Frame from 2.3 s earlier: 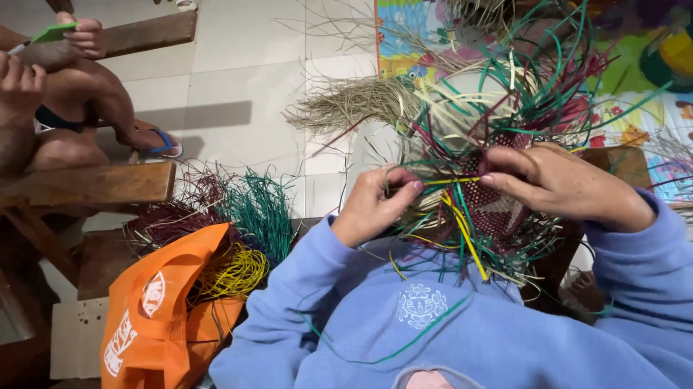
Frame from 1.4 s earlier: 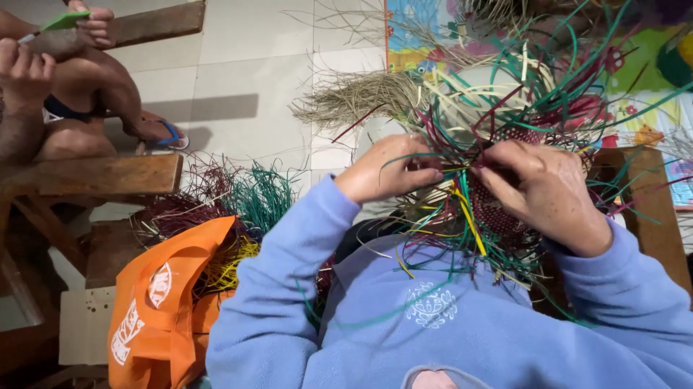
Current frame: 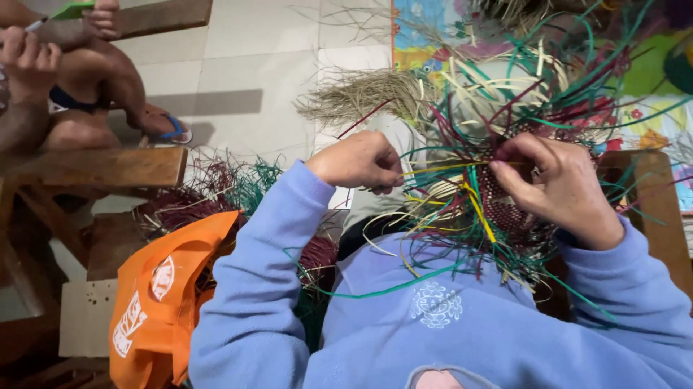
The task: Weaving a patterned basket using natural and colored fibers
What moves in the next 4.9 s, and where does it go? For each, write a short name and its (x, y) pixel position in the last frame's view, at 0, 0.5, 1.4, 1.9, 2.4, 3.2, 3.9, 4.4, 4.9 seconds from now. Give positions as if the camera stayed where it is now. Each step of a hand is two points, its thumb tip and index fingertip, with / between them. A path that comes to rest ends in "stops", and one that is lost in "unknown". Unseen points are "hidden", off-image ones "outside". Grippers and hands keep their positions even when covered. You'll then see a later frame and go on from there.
maroon star-patterned woven basket with loose fibers: (514, 182) (519, 179) (511, 184) (521, 179) (519, 174) (513, 157) stops
left hand: (399, 182)/(390, 189) (452, 170)/(450, 164) (451, 169)/(429, 163) (465, 167)/(464, 166) (465, 168)/(465, 166) (454, 168)/(453, 164) (460, 167)/(461, 162) (463, 166)/(460, 171) (457, 167)/(458, 164)
right hand: (495, 165)/(504, 159) (489, 164)/(500, 159) (505, 161)/(508, 163) (508, 158)/(510, 163) (503, 164)/(508, 160) (465, 168)/(462, 158) (480, 179)/(469, 167) (480, 170)/(474, 157) (475, 173)/(470, 163)

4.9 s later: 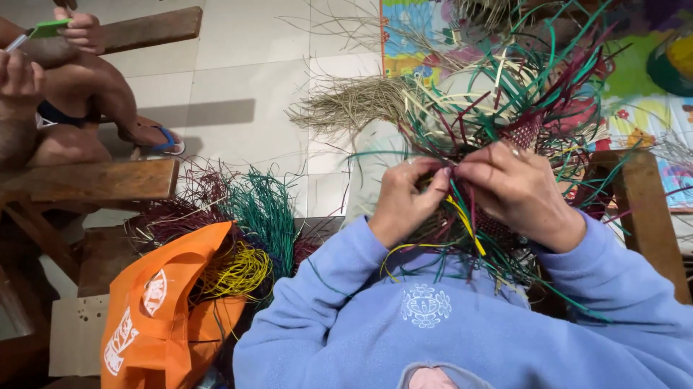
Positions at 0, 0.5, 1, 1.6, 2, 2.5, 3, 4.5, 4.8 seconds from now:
maroon star-patterned woven basket with loose fibers: (504, 164) (502, 165) (495, 169) (497, 163) (490, 151) (490, 148) (498, 162) (506, 174) (506, 174)
left hand: (446, 173)/(448, 170) (455, 173)/(453, 172) (457, 171)/(455, 166) (446, 153)/(439, 154) (435, 148)/(430, 152) (433, 149)/(430, 149) (458, 172)/(445, 164) (444, 168)/(439, 160) (458, 163)/(450, 163)
right hand: (464, 179)/(458, 169) (482, 172)/(468, 172) (474, 168)/(485, 162) (517, 220)/(515, 214) (546, 233)/(543, 236) (522, 255)/(525, 252) (518, 182)/(493, 161) (472, 157)/(471, 152) (470, 158)/(470, 153)

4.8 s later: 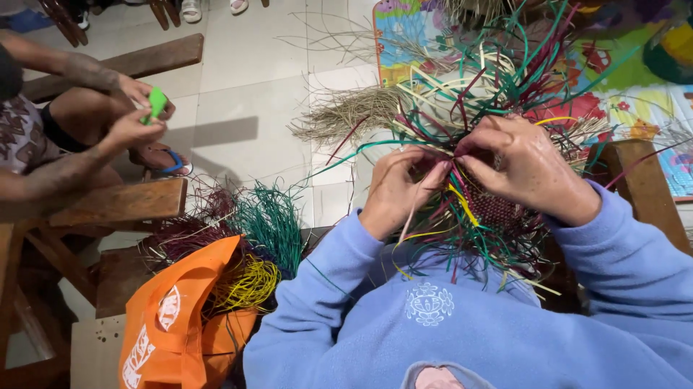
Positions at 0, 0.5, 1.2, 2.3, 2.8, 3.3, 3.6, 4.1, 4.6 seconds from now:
maroon star-patterned woven basket with loose fibers: (496, 171) (490, 165) (491, 160) (488, 162) (483, 161) (481, 164) (468, 169) (477, 150) (460, 154)
left hand: (449, 163)/(442, 164) (442, 162)/(440, 167) (439, 164)/(439, 168) (441, 162)/(436, 176) (438, 169)/(439, 163) (438, 169)/(441, 164) (436, 168)/(441, 161) (453, 171)/(463, 166) (432, 178)/(431, 165)
right hand: (460, 158)/(460, 153) (571, 99)/(567, 94) (457, 177)/(445, 163) (454, 169)/(446, 160) (444, 162)/(440, 151) (450, 173)/(449, 168) (448, 188)/(436, 178) (479, 171)/(472, 158) (441, 165)/(441, 157)

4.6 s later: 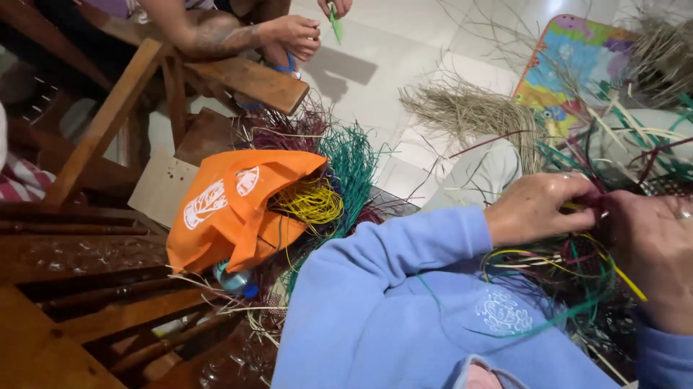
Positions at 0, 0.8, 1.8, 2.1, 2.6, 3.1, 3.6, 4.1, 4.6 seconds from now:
maroon star-patterned woven basket with loose fibers: (639, 211) (654, 220) (649, 185) (634, 159) (650, 185) (639, 192) (640, 204) (664, 211) (660, 210)
left hand: (593, 216)/(595, 204) (600, 201)/(596, 199) (587, 141)/(581, 147) (562, 122)/(554, 131) (583, 160)/(571, 162) (588, 190)/(575, 184) (602, 209)/(602, 207) (593, 224)/(590, 218) (598, 223)/(591, 218)
right hand: (602, 210)/(607, 202) (620, 206)/(631, 206) outside unknown

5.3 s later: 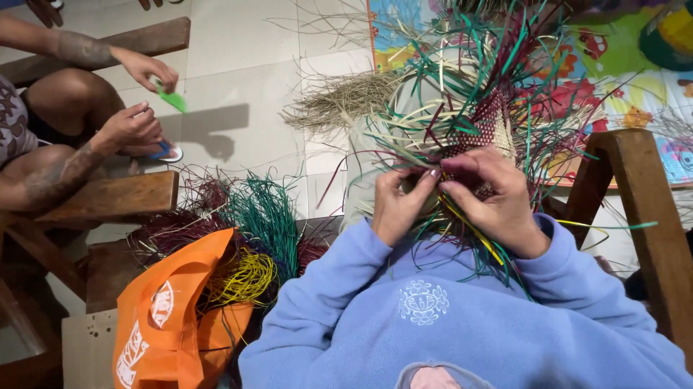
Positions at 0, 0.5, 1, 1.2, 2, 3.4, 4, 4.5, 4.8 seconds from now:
maroon star-patterned woven basket with loose fibers: (479, 143) (477, 144) (477, 145) (476, 144) (474, 155) stops
left hand: (439, 173)/(437, 173) (443, 170)/(442, 168) (428, 179)/(435, 169) (416, 178)/(411, 172) (440, 166)/(437, 167) (431, 179)/(431, 174) (430, 195)/(424, 194) (428, 202)/(412, 220) (425, 199)/(409, 215)
right hand: (442, 180)/(446, 164) (442, 182)/(445, 170) (439, 184)/(441, 172) (436, 185)/(441, 172) (478, 177)/(473, 169) (446, 195)/(444, 189) (442, 208)/(444, 189) (429, 198)/(423, 192) (428, 194)/(425, 191)

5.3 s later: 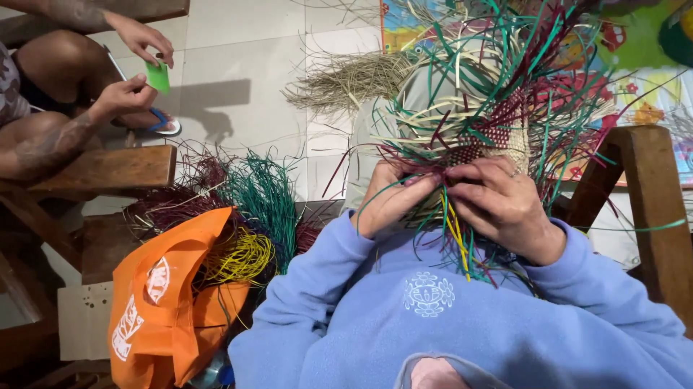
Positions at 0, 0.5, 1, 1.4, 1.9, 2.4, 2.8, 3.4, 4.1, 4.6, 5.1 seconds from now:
maroon star-patterned woven basket with loose fibers: (489, 140) (490, 140) (493, 138) (495, 138) (494, 138) (495, 138) (495, 140) (503, 135) (500, 133) (499, 134) (502, 141)
left hand: (449, 174)/(452, 171) (446, 175)/(447, 171) (454, 177)/(448, 174) (449, 176)/(442, 181) (444, 170)/(446, 176) (445, 180)/(440, 182) (454, 176)/(450, 174) (443, 177)/(447, 167) (441, 178)/(444, 172) (447, 177)/(443, 170) (451, 174)/(454, 164)
right hand: (450, 197)/(451, 193) (454, 197)/(456, 195) (457, 190)/(455, 184) (454, 188)/(458, 181) (463, 181)/(465, 180) (457, 186)/(444, 183) (458, 193)/(451, 190) (463, 164)/(451, 160) (455, 180)/(446, 163) (453, 190)/(457, 179) (458, 197)/(458, 193)

